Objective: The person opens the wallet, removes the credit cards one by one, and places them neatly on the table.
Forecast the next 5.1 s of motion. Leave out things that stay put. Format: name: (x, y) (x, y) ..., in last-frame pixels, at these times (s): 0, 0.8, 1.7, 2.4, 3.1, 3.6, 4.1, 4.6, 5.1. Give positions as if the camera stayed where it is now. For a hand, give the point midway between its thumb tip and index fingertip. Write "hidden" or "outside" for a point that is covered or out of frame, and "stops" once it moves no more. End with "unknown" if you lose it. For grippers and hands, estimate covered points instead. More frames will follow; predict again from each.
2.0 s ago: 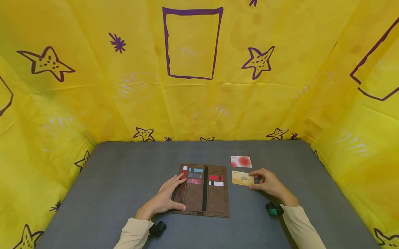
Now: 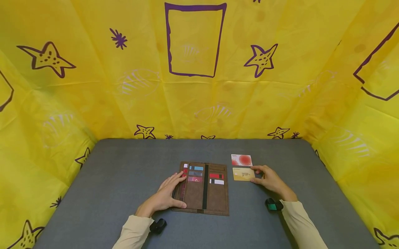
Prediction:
right hand: (250, 176) (246, 175) (224, 177) (215, 178) (216, 178) stops

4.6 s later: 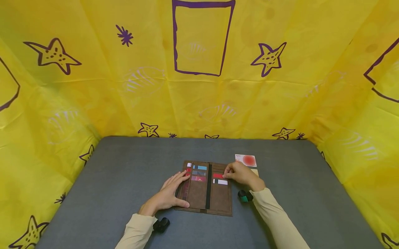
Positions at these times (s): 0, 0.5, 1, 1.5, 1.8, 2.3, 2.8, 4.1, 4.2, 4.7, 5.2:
red card with black stripe: (220, 176) (220, 174) (220, 173) (220, 172) (221, 171) (221, 168) (224, 167) (235, 171) (236, 171) (240, 181) (245, 191)
right hand: (223, 178) (222, 176) (222, 173) (220, 174) (221, 170) (222, 164) (227, 162) (241, 170) (242, 170) (247, 181) (251, 189)

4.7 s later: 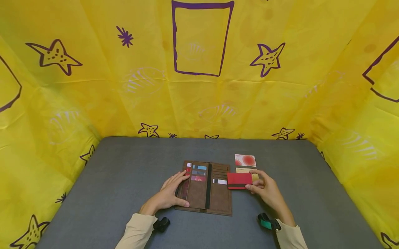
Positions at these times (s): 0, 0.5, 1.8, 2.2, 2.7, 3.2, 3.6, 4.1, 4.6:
red card with black stripe: (240, 181) (245, 191) (250, 191) stops
right hand: (247, 181) (251, 189) (254, 191) stops

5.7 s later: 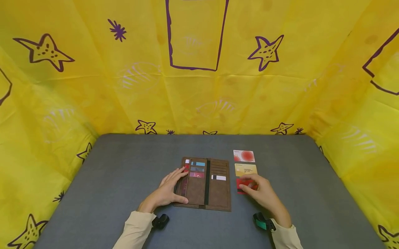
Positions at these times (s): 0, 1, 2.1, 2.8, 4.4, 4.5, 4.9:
white card with black stripe: (219, 178) (219, 178) (218, 177) (218, 176) (218, 172) (219, 171) (219, 166)
right hand: (238, 185) (216, 180) (218, 180) (219, 175) (218, 169) (218, 166) (220, 160)

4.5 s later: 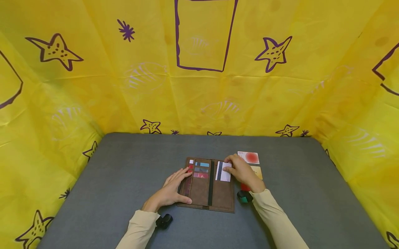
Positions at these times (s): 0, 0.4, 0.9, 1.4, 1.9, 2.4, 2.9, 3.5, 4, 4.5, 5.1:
white card with black stripe: (223, 172) (224, 167) (228, 169) (231, 171) (231, 172) (237, 168) (248, 164) (265, 162) (272, 161) stops
right hand: (222, 167) (224, 161) (229, 164) (234, 169) (235, 173) (241, 170) (253, 167) (270, 164) (277, 163) stops

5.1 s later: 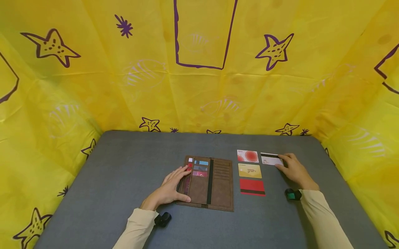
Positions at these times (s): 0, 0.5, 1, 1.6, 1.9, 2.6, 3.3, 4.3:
right hand: (276, 162) (275, 160) (276, 160) (270, 157) (262, 157) (236, 163) (219, 169) (204, 175)

